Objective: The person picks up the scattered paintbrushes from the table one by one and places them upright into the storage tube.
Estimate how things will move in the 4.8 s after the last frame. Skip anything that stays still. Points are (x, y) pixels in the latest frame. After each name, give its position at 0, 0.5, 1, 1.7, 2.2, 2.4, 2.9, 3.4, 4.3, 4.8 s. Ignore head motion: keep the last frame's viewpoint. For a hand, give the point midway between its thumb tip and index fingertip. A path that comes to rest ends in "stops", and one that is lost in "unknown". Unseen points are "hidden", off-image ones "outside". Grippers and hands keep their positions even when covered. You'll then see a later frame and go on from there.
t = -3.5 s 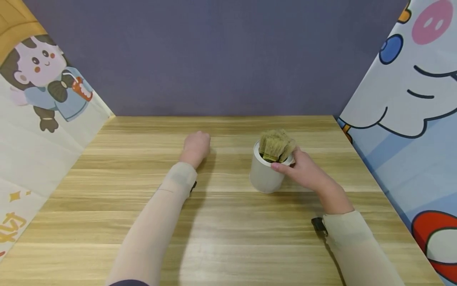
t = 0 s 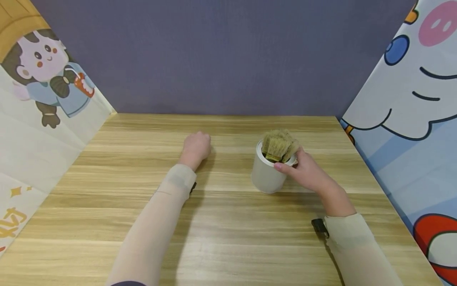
paintbrush with orange handle: hidden hidden hidden (200, 165) (201, 151) (212, 135) (241, 112) (267, 120) (267, 146) (267, 150)
left hand: (206, 146) (206, 146) (206, 146) (211, 154) (214, 131) (218, 114) (245, 87) (272, 97) (279, 137) (275, 147)

